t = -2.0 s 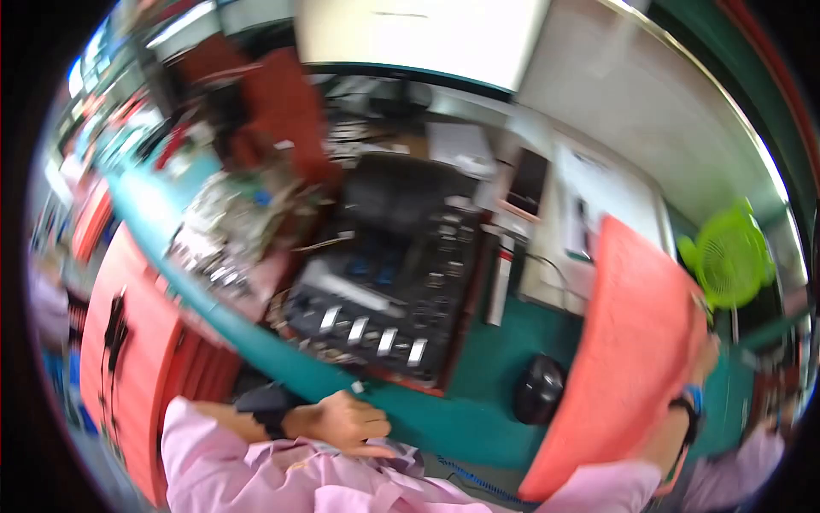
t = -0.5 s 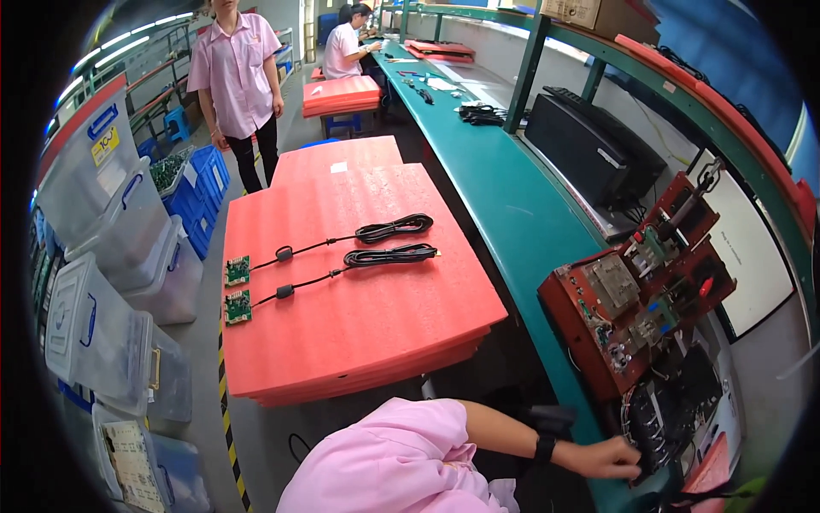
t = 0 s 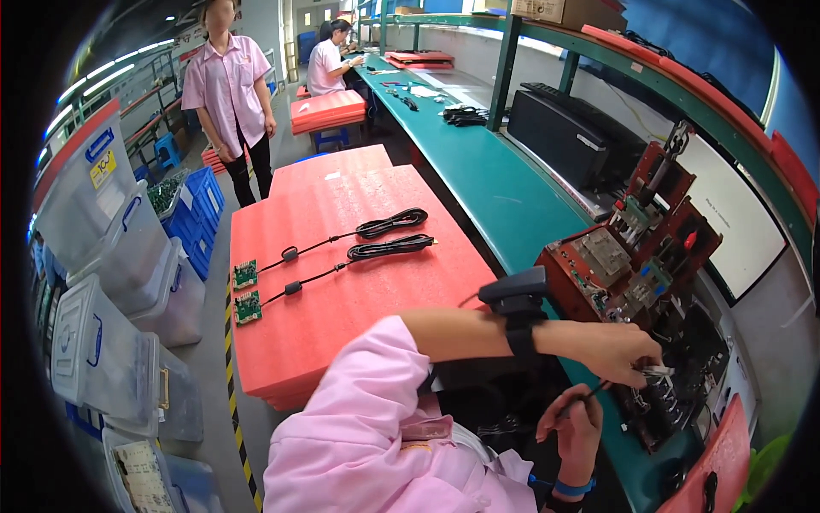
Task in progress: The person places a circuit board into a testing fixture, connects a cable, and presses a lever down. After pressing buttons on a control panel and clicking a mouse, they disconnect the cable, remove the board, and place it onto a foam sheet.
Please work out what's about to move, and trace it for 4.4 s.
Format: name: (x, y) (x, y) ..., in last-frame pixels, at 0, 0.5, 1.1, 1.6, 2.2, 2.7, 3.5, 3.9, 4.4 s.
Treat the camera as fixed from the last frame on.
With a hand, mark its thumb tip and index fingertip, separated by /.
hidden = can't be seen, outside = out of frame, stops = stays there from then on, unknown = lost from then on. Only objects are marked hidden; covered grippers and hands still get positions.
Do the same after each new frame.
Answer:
green circuit board with black USB cable: (655, 372) (653, 344) (600, 318) (581, 266) (608, 248) (604, 250) (602, 255) (594, 250) hidden
toggle clamp lever with red handle: (679, 131) (679, 131) (679, 131) hidden hidden hidden (679, 121) (672, 135) (654, 173)
left hand: (645, 379)/(653, 364) (619, 362)/(634, 333) (583, 323)/(597, 302) (560, 273)/(588, 255) (587, 247)/(604, 245) (588, 246)/(603, 244) (696, 115)/(686, 126) (692, 101)/(695, 102) (653, 186)/(663, 179)
right hand: (583, 400)/(566, 397) (562, 373)/(566, 366) (547, 366)/(520, 377) (515, 365)/(507, 353) (522, 339)/(512, 321) unknown

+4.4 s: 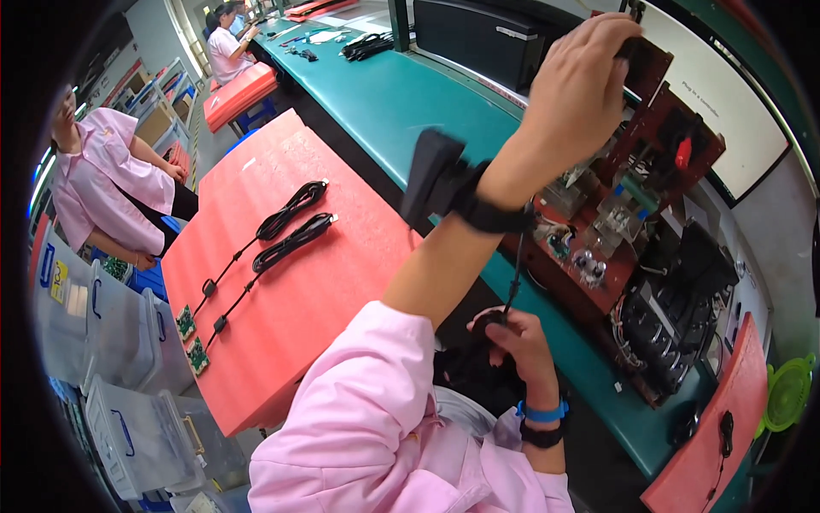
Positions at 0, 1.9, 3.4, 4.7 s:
toggle clamp lever with red handle: (612, 54) hidden hidden (596, 23)
left hand: (616, 75)/(631, 64) (456, 279)/(462, 270) (437, 204)/(428, 199) (502, 184)/(494, 179)
right hand: (485, 332)/(480, 322) (466, 295)/(455, 288) (476, 292)/(471, 262) (580, 330)/(588, 306)

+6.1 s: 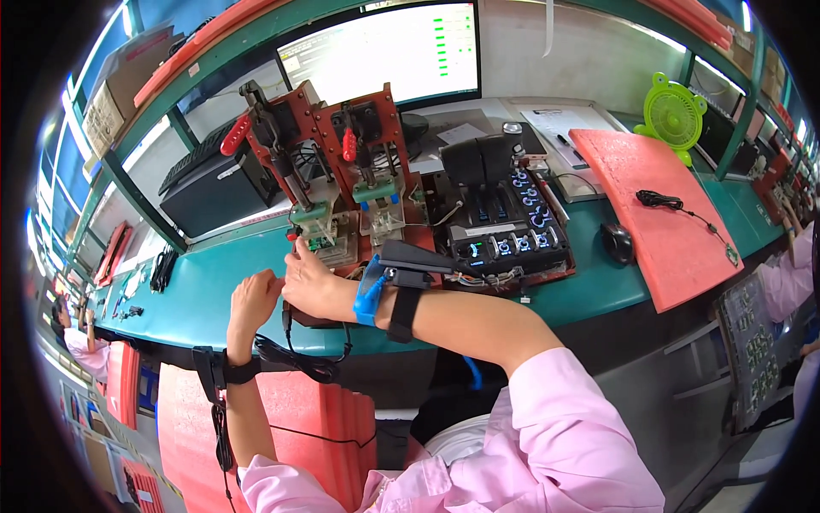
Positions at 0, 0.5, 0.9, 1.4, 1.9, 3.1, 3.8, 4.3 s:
left hand: (281, 281)/(272, 290) (278, 290)/(270, 293) (281, 299)/(278, 295) (293, 315)/(297, 289) (312, 305)/(308, 276) (379, 296)/(377, 275) (368, 289)/(364, 281) (356, 292)/(353, 280)
right hand: (301, 295)/(304, 289) (304, 292)/(307, 284) (302, 298)/(302, 289) (307, 308)/(310, 294) (331, 326)/(324, 307) (407, 341)/(400, 321) (431, 333)/(427, 332) (422, 339)/(418, 334)

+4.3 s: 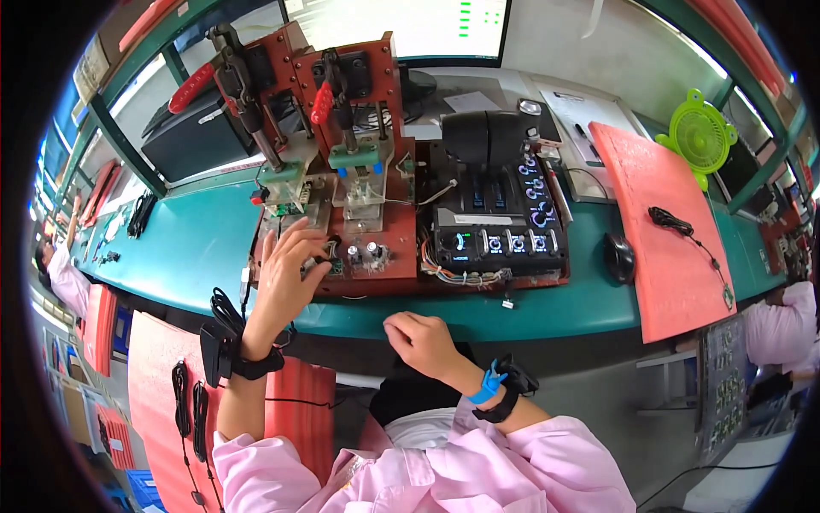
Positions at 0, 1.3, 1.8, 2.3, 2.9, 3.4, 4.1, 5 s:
left hand: (324, 270)/(321, 257) (368, 300)/(351, 249) (383, 295)/(367, 235) (380, 313)/(374, 241) (429, 320)/(425, 294) (438, 317)/(419, 328) (440, 320)/(421, 329) (443, 322)/(425, 330)
right hand: (389, 330)/(386, 323) (392, 323)/(389, 312) (393, 325)/(394, 322) (390, 327)/(390, 323) (410, 334)/(411, 329) (374, 250)/(382, 243) (382, 255)/(384, 249) (385, 253)/(389, 243)

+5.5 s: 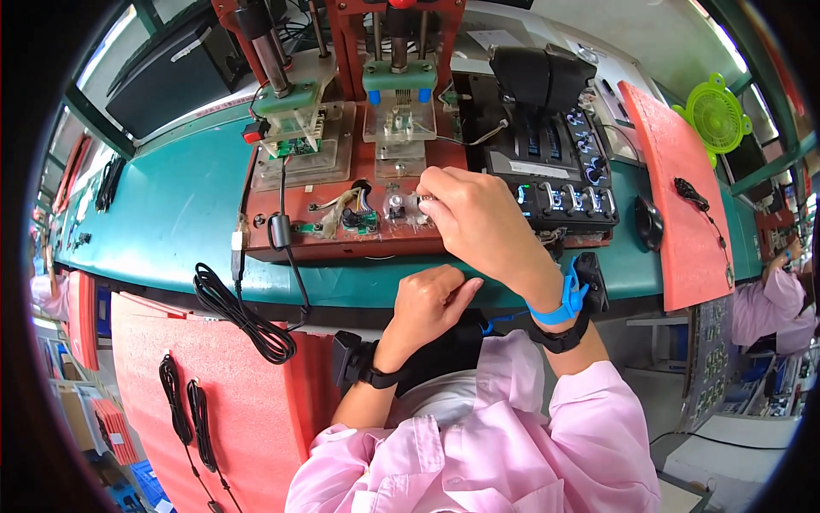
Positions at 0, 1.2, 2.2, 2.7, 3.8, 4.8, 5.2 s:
left hand: (478, 285)/(457, 292) (464, 283)/(437, 295) (482, 284)/(454, 294) (475, 278)/(453, 288) (466, 275)/(445, 290) (489, 281)/(467, 291) (477, 282)/(453, 293)
right hand: (431, 202)/(435, 195) (489, 196)/(504, 188) (556, 191)/(559, 181) (560, 197)/(556, 193) (593, 213)/(595, 200) (593, 159)/(610, 166) (589, 170)/(593, 162)

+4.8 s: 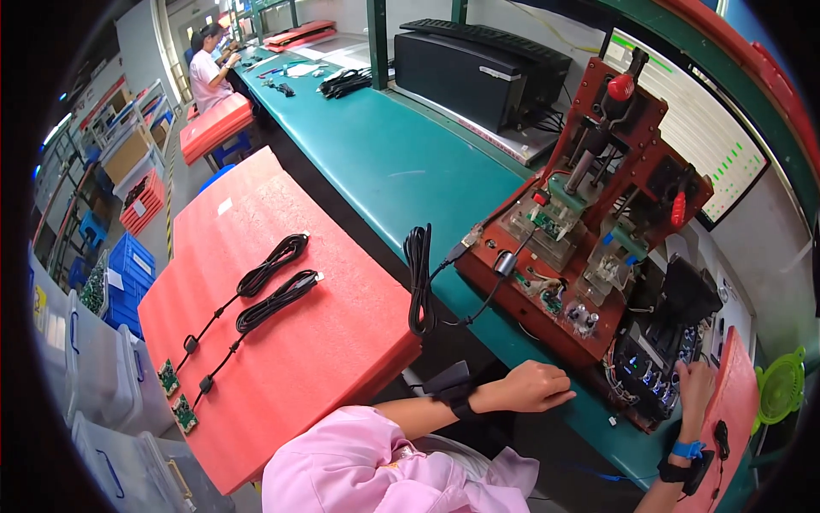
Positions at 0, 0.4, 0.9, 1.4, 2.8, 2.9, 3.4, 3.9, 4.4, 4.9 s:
black throttle lever: (689, 290) (689, 290) (689, 290) (689, 290) (689, 290) (689, 290) (682, 268) (686, 267) (676, 281) (682, 281)
right hand: (680, 366)/(687, 378) (674, 371)/(679, 367) (680, 360)/(685, 368) (677, 365)/(681, 361) (703, 332)/(707, 327) (720, 337)/(724, 333) (668, 246)/(668, 243) (675, 233)/(684, 247) (663, 275)/(681, 258) (660, 279)/(673, 244)

